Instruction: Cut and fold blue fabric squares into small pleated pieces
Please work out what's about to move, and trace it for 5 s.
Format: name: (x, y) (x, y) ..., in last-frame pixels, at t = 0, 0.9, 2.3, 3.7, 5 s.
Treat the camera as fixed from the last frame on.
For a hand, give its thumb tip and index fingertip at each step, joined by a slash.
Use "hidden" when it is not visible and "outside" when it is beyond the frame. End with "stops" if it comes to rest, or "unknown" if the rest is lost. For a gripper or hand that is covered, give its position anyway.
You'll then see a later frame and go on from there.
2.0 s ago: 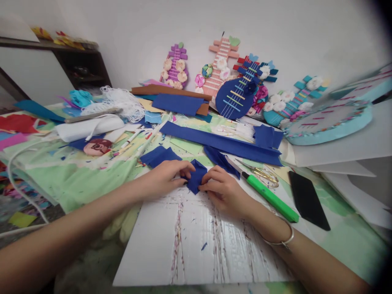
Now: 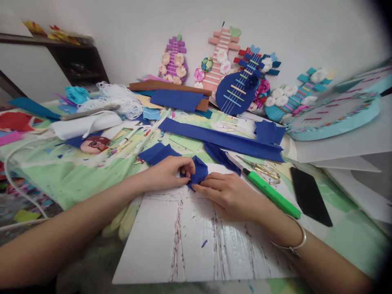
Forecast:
left hand: (186, 179)/(192, 177) (187, 178)/(193, 177) (186, 178)/(195, 174) (182, 179)/(196, 166) (192, 176)/(192, 180)
right hand: (210, 196)/(192, 190) (209, 197)/(195, 195) (208, 197)/(195, 196) (209, 197)/(193, 197) (208, 184)/(199, 177)

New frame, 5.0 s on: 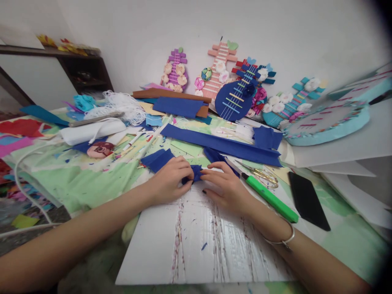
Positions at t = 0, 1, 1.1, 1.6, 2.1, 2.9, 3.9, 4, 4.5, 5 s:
left hand: (192, 180)/(192, 183) (188, 178)/(191, 180) (191, 182)/(193, 178) (190, 176)/(192, 180) (189, 181)/(190, 185) (189, 178)/(188, 181) (187, 178)/(187, 181) (187, 178)/(187, 181) (188, 178)/(187, 180) (188, 177)/(184, 181)
right hand: (207, 188)/(199, 181) (214, 176)/(208, 177) (214, 175)/(210, 175) (214, 176)/(210, 177) (211, 182)/(208, 183) (211, 181)/(212, 184) (212, 181)/(212, 183) (213, 181)/(212, 183) (213, 182)/(210, 180) (212, 181)/(208, 182)

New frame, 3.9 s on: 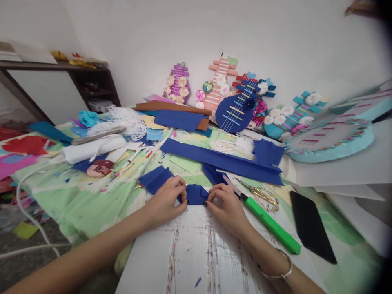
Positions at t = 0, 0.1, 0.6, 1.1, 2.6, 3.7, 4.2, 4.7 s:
left hand: (184, 199)/(184, 202) (184, 199)/(184, 203) (184, 199)/(183, 201) (185, 197)/(181, 202) (186, 194)/(179, 201) (188, 207)/(197, 206) (187, 205)/(187, 210) (182, 206)/(181, 211)
right hand: (209, 202)/(209, 204) (210, 202)/(209, 205) (210, 203)/(207, 201) (209, 203)/(204, 204) (203, 209)/(196, 207) (203, 210)/(197, 209) (204, 209)/(200, 211) (209, 209)/(209, 216)

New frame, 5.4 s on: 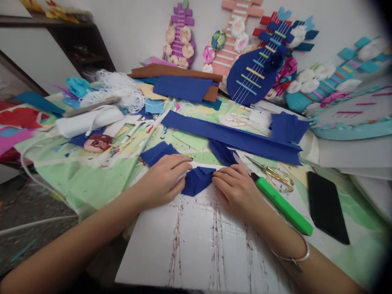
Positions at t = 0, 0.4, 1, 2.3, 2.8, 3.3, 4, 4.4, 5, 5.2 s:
small blue fabric square: (197, 180) (196, 175) (199, 178) (203, 178) stops
left hand: (184, 177)/(194, 170) (190, 180)/(198, 173) (197, 181)/(201, 167) (195, 181)/(195, 185) (195, 180)/(196, 183) (192, 179)/(190, 182) (190, 175)/(188, 179) (190, 176)/(188, 180) (189, 176)/(188, 178) (191, 175)/(195, 179)
right hand: (217, 184)/(212, 187) (216, 184)/(206, 178) (209, 189)/(203, 187) (217, 180)/(209, 179) (218, 178)/(212, 182) (218, 179)/(214, 182) (218, 178)/(217, 184) (217, 179)/(216, 183) (216, 180)/(215, 181) (216, 178)/(210, 180)

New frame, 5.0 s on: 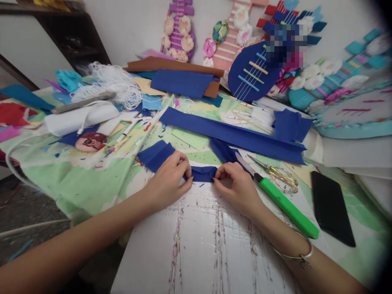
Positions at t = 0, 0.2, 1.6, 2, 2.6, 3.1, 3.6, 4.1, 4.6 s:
small blue fabric square: (203, 174) (205, 173) (201, 172) (201, 173) (203, 171) (204, 173) (204, 172) (210, 177) (214, 169)
left hand: (190, 174)/(189, 176) (191, 173)/(195, 177) (184, 177)/(188, 185) (182, 178)/(186, 186) (187, 167)/(195, 159) (199, 168)/(200, 162) (200, 167)/(202, 168) (211, 176)/(209, 175) (210, 166)/(213, 165)
right hand: (217, 178)/(217, 180) (218, 176)/(211, 178) (221, 189)/(212, 193) (222, 190)/(215, 192) (227, 182)/(221, 183) (217, 177)/(215, 162) (219, 176)/(212, 165) (214, 179)/(212, 178) (226, 171)/(221, 165)

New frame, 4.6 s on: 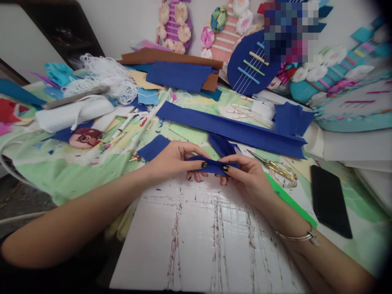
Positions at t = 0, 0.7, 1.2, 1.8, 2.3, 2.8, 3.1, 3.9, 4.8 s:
small blue fabric square: (213, 166) (214, 164) (214, 166) (212, 172) (212, 177) (213, 170) stops
left hand: (208, 163)/(211, 162) (201, 162)/(205, 164) (206, 161)/(198, 161) (212, 171)/(212, 144) (214, 176)/(204, 163) (210, 168)/(207, 164) (205, 168)/(209, 166) (211, 168)/(213, 169) (209, 168)/(212, 163)
right hand: (225, 168)/(220, 162) (229, 170)/(226, 168) (236, 177)/(228, 177) (213, 176)/(214, 160) (216, 171)/(217, 157) (219, 169)/(218, 155) (222, 166)/(223, 163) (218, 169)/(221, 166) (221, 169)/(219, 165)

